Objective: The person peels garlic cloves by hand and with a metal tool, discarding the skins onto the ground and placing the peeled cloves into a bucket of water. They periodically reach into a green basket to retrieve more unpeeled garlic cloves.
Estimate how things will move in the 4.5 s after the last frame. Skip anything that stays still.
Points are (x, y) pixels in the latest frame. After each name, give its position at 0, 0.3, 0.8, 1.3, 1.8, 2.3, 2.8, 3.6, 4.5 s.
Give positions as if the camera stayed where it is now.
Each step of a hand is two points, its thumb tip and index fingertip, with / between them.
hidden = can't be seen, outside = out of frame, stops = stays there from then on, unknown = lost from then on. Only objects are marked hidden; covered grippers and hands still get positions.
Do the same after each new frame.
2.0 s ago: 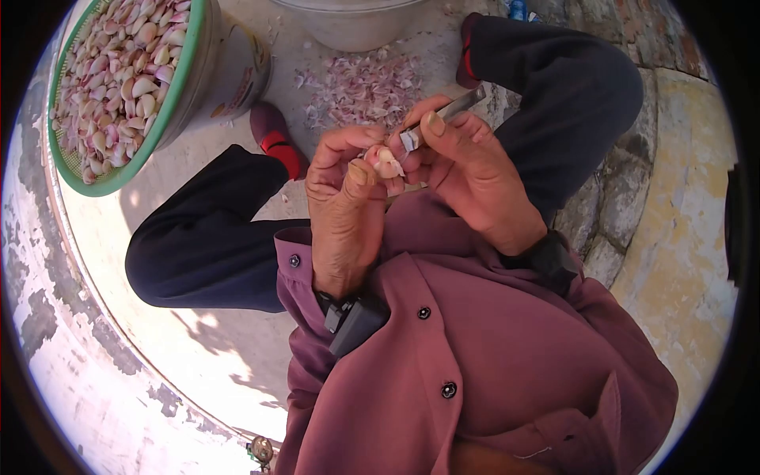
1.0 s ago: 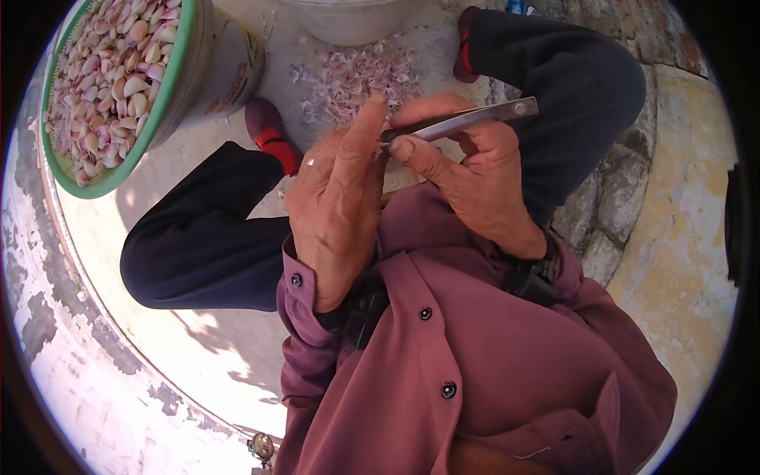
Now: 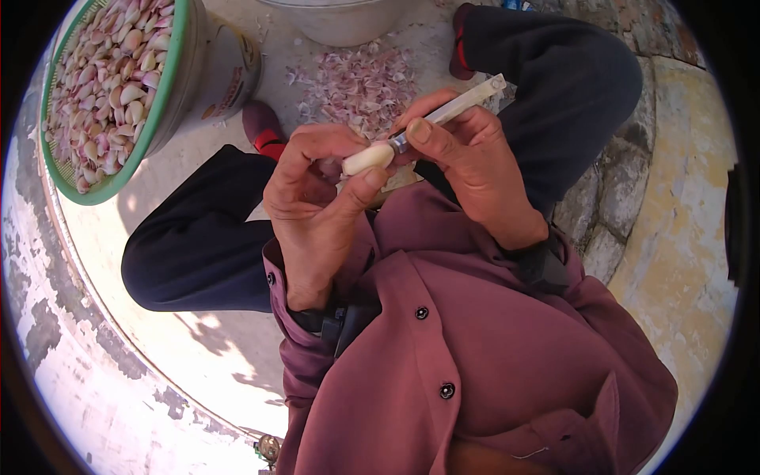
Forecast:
metal tweezers: (449, 112) (436, 115) (448, 113) (468, 69) (438, 162) (448, 120) (404, 106) (392, 103) (427, 73)
garlic clove: (368, 158) (363, 154) (356, 155) (330, 151) (353, 162) (370, 180) hidden hidden hidden
left hand: (380, 171)/(354, 147) (357, 178)/(340, 122) (382, 163)/(354, 129) (316, 150)/(328, 124) (313, 140)/(366, 163) (332, 148)/(381, 181) unknown
right hand: (421, 130)/(404, 124) (421, 123)/(400, 131) (406, 137)/(398, 125) (442, 83)/(425, 79) (383, 182)/(381, 152) (407, 152)/(394, 131) (382, 131)/(384, 122) (373, 127)/(373, 117) (376, 108)/(374, 96)

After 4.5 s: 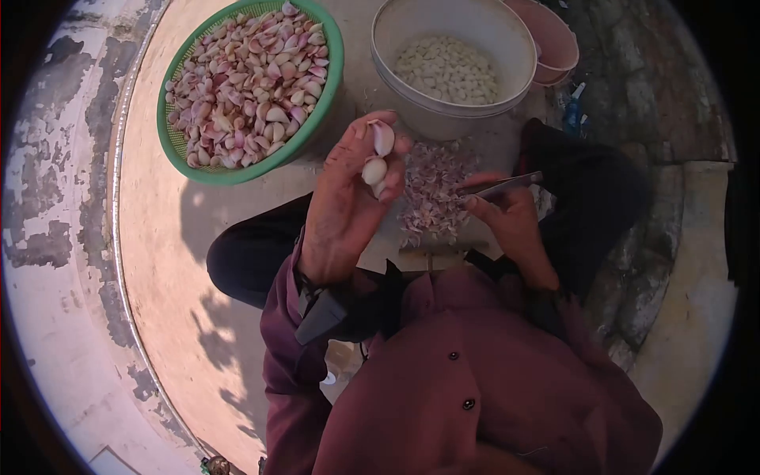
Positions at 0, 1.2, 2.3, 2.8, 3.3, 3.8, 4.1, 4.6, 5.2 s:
metal tweezers: (501, 186) (515, 202) (527, 207) (523, 219) (522, 211) (519, 211) (513, 210) (511, 207) (511, 216)
garlic clove: (381, 138) (475, 231) (454, 212) (456, 219) (449, 220) (459, 231) (454, 222) (454, 212) (455, 221)
unpeeled garlic cloves: (375, 176) (450, 257) hidden (423, 230) hidden hidden hidden (433, 235) (432, 237)
left hand: (359, 128)/(390, 118) (479, 238)/(473, 220) (442, 207)/(451, 200) (447, 215)/(447, 205) (437, 214)/(442, 211) (438, 213)/(446, 212) (439, 207)/(449, 208) (466, 225)/(456, 200) (457, 230)/(456, 206)
right hand: (465, 202)/(464, 193) (508, 205)/(492, 207) (488, 216)/(490, 193) (480, 233)/(483, 207) (486, 223)/(477, 211) (487, 222)/(479, 217) (490, 220)/(480, 212) (488, 213)/(483, 205) (473, 225)/(473, 211)

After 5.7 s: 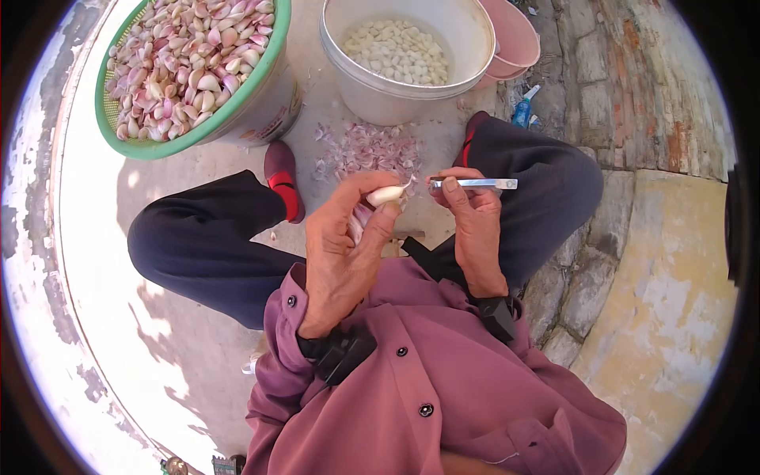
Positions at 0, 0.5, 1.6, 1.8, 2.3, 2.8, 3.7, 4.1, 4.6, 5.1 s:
metal tweezers: (473, 184) (462, 198) (474, 184) (441, 192) (431, 188) (434, 204) (445, 193) (455, 182) (434, 206) (457, 184)
garlic clove: (386, 195) (400, 218) (367, 121) outside hidden hidden hidden hidden hidden hidden
garlic clove: hidden hidden hidden hidden (350, 193) (366, 207) (381, 206) (360, 208) (377, 217) (364, 207)
unpeeled garlic cloves: (360, 221) (368, 232) (329, 153) (329, 177) (328, 213) (357, 239) (343, 229) (336, 235) (341, 234) (346, 234)
left hand: (398, 208)/(395, 187) (407, 231)/(401, 213) (371, 131)/(379, 97) outside (356, 198)/(348, 175) (363, 206)/(374, 190) (375, 206)/(379, 198) (372, 215)/(371, 191) (377, 224)/(382, 183) (372, 216)/(380, 192)
right hand: (448, 180)/(442, 175) (439, 200)/(429, 193) (482, 197)/(459, 197) (433, 203)/(419, 198) (407, 194)/(403, 183) (394, 220)/(394, 194) (418, 199)/(413, 193) (432, 179)/(425, 178) (387, 218)/(390, 203) (429, 186)/(423, 181)

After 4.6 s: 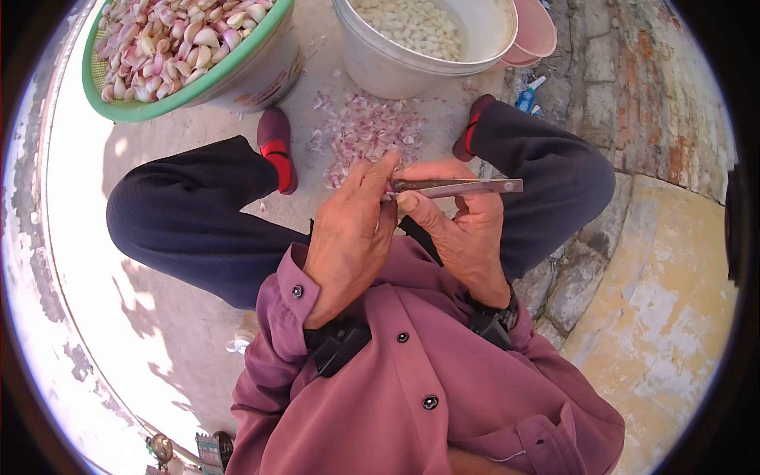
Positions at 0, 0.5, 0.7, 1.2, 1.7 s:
metal tweezers: (456, 188) (482, 165) (487, 164) (460, 185) (474, 170)
garlic clove: (388, 194) (377, 182) (370, 182) (376, 183) (382, 185)
unpeeled garlic cloves: (349, 211) (355, 211) (351, 210) (358, 211) (365, 213)
left hand: (387, 201)/(397, 156) (385, 192)/(396, 167) (377, 190)/(389, 158) (392, 199)/(395, 135) (395, 196)/(385, 161)
right hand: (404, 196)/(407, 179) (452, 165)/(444, 159) (458, 160)/(460, 144) (405, 197)/(408, 182) (431, 177)/(435, 160)

